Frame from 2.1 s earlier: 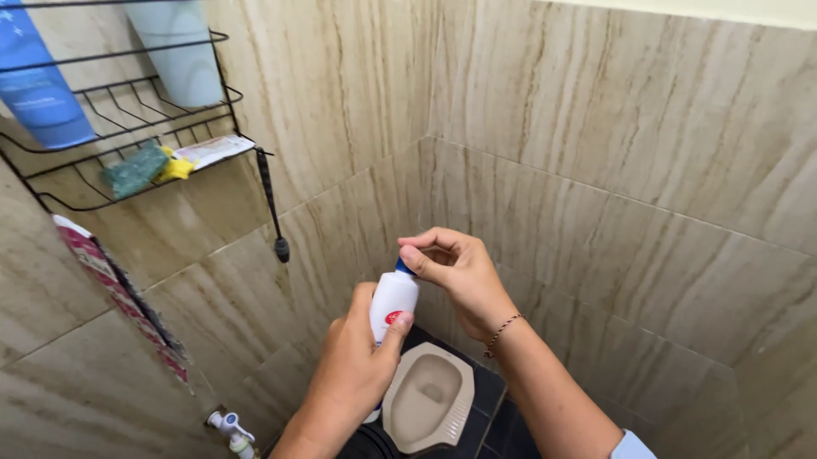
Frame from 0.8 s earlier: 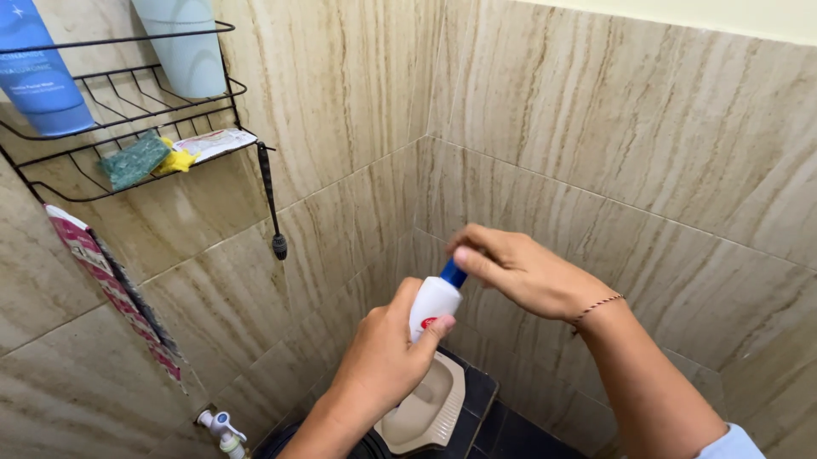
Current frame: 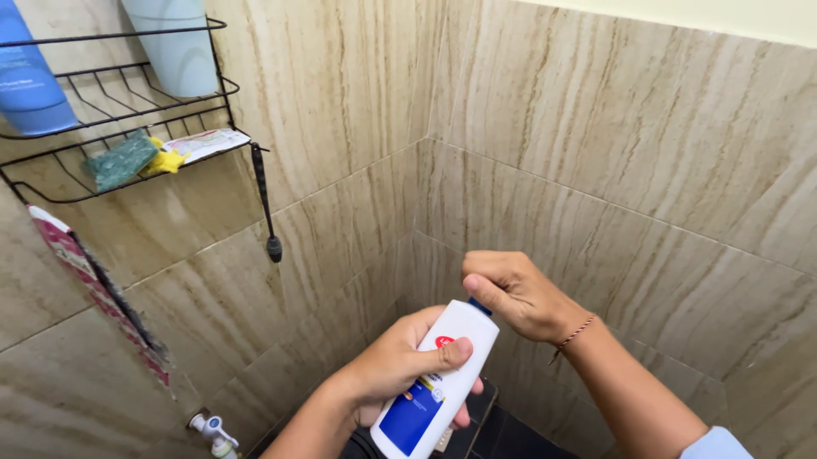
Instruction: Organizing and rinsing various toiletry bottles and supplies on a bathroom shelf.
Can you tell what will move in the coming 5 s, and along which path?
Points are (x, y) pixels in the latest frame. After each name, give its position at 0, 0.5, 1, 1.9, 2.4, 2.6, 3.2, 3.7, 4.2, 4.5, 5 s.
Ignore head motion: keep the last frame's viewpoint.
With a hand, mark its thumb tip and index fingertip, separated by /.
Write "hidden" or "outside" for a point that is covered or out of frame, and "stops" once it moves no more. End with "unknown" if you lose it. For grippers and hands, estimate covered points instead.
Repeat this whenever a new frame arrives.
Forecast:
white bottle with blue cap: (437, 379) (450, 319) (356, 264) hidden outside outside outside outside outside outside hidden
white Pantene bottle with gold cap: hidden hidden hidden hidden outside outside outside outside outside (288, 315) (363, 456)
left hand: (468, 338)/(474, 334) (464, 336)/(439, 312) (380, 265)/(355, 250) unknown
right hand: (463, 278)/(488, 292) (458, 266)/(484, 294) (368, 213)/(381, 232) outside outside outside outside outside outside (268, 273)/(279, 229) (363, 382)/(378, 393)

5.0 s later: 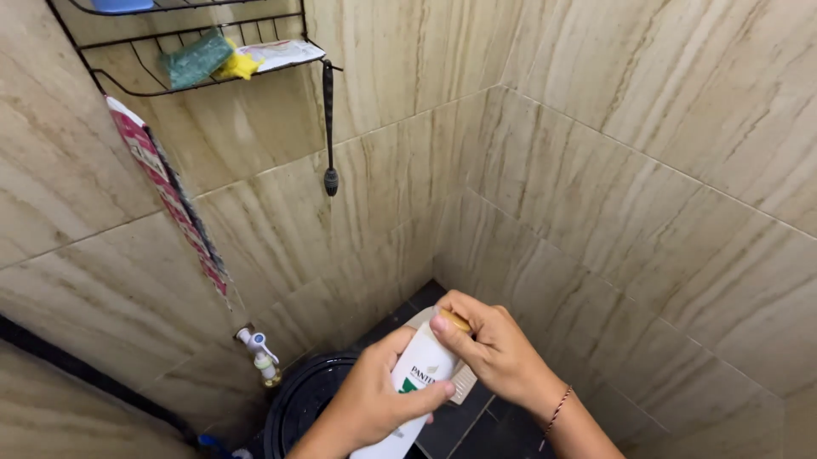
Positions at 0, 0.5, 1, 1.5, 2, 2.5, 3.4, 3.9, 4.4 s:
white Pantene bottle with gold cap: (415, 386) (408, 373) (416, 367) (393, 364) (314, 413) (298, 401) (291, 410) (304, 391) (321, 366)
white tap lever: (262, 344) (262, 344) (262, 344) (262, 344) (278, 337) (280, 336) (280, 336) (266, 347) (261, 338)
left hand: (450, 387)/(441, 361) (434, 405)/(433, 354) (436, 373)/(430, 346) (388, 368)/(371, 347) (298, 355)/(300, 345) (279, 377)/(280, 371) (297, 385)/(288, 378) (292, 385)/(290, 376) (327, 366)/(322, 345)
right hand: (434, 319)/(443, 332) (453, 290)/(420, 323) (453, 302)/(424, 295) (390, 321)/(384, 313) (314, 377)/(315, 382) (301, 371)/(292, 377) (294, 381)/(294, 372) (279, 371)/(274, 347) (308, 357)/(319, 325)

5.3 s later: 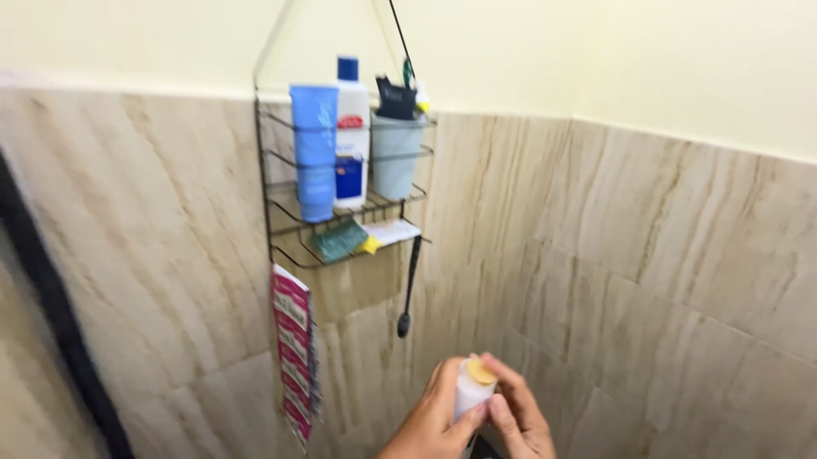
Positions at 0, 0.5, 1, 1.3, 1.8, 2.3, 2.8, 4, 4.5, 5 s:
white Pantene bottle with gold cap: (472, 398) (413, 141) outside (265, 20) (269, 115) (275, 79) stops
pale blue plastic cup: (396, 157) (396, 157) (396, 157) (396, 157) (396, 157) (379, 140) (392, 108) (438, 12) (433, 348) outside
dark face wash tube: (396, 101) (396, 101) (396, 101) (396, 101) (396, 101) (396, 101) (386, 50) outside (438, 327) outside
bunch of toothbrushes and toothpaste: (415, 87) (415, 87) (415, 87) (415, 87) (415, 87) (415, 87) (400, 28) outside (450, 301) outside
left hand: (481, 405)/(473, 362) (427, 125)/(434, 36) outside outside (301, 17)/(285, 26) (347, 132)/(354, 104) (348, 133)/(358, 106) (339, 135)/(353, 119) (424, 382)/(410, 318) outside
right hand: (493, 399)/(485, 366) (440, 149)/(469, 81) (288, 10)/outside (299, 90)/(301, 64) (367, 74)/(370, 56) (357, 106)/(410, 81) (374, 74)/(410, 55) outside (421, 343)/(433, 306) outside

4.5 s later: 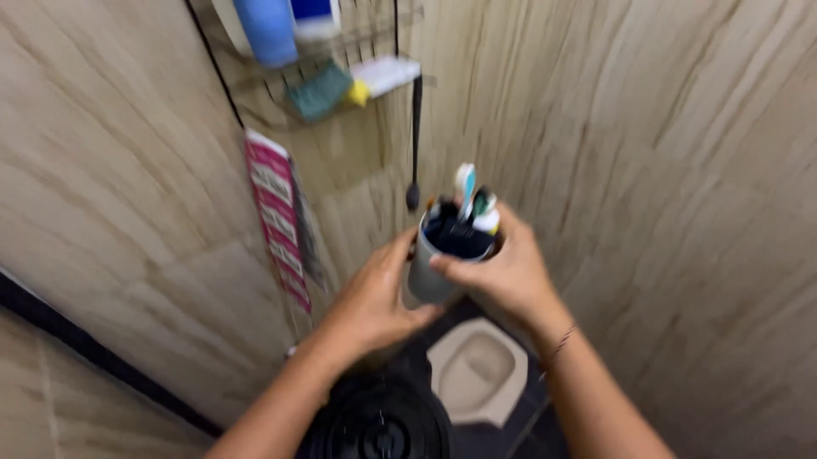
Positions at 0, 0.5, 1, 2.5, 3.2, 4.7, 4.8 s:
pale blue plastic cup: (447, 261) (429, 413) (433, 404) hidden hidden (437, 401) (437, 401)
pink and white Pantene sachet: (384, 74) (384, 74) (384, 74) (384, 74) (386, 79) (462, 284) (463, 327)
dark face wash tube: (457, 237) (427, 415) (430, 409) hidden hidden hidden hidden
bunch of toothbrushes and toothpaste: (475, 201) (434, 399) (436, 395) hidden hidden (438, 393) (438, 393)
left hand: (439, 311)/(417, 226) (427, 426)/(420, 390) (425, 416)/(422, 388) (389, 186)/(393, 140) (346, 131)/(352, 117) (443, 303)/(461, 268) (446, 339)/(459, 317)
right hand: (436, 266)/(452, 211) (423, 424)/(431, 390) (426, 418)/(436, 388) (398, 159)/(404, 133) (367, 100)/(403, 89) (457, 266)/(448, 258) (461, 312)/(453, 309)

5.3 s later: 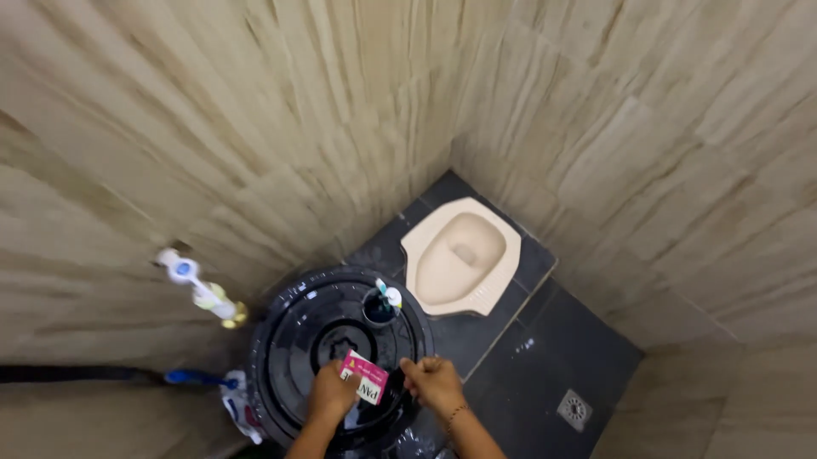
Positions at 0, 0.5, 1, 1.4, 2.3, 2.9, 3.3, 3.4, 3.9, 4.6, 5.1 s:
pale blue plastic cup: (379, 310) (387, 295) (385, 285) (383, 281) (368, 289) (375, 294) (370, 283) (369, 285) (365, 310) (332, 365) (315, 376)
pink and white Pantene sachet: (364, 377) (370, 337) stops
dark face wash tube: (378, 312) (378, 312) (380, 299) (347, 296) (357, 296) (370, 292) (345, 302) (353, 309) hidden hidden (317, 310)
bunch of toothbrushes and toothpaste: (388, 296) (388, 296) (388, 296) (389, 283) (382, 292) (382, 291) (378, 301) (378, 302) (388, 302) (406, 326) (383, 330)
left hand: (357, 373)/(356, 373) (380, 322)/(370, 282) (380, 310)/(382, 293) (348, 294)/(343, 290) (362, 293)/(356, 284) (375, 301)/(366, 287) (357, 305)/(355, 297) (358, 321)/(354, 297) (381, 335)/(366, 299) (354, 365)/(320, 334) (332, 353)/(329, 375)
right hand: (402, 359)/(408, 378) (415, 311)/(415, 286) (404, 310)/(396, 282) (399, 307)/(391, 279) (379, 299)/(375, 275) (376, 325)/(374, 274) (366, 308)/(370, 292) (365, 306)/(369, 293) (367, 310)/(373, 297) (419, 314)/(422, 324) (386, 335)/(379, 345)

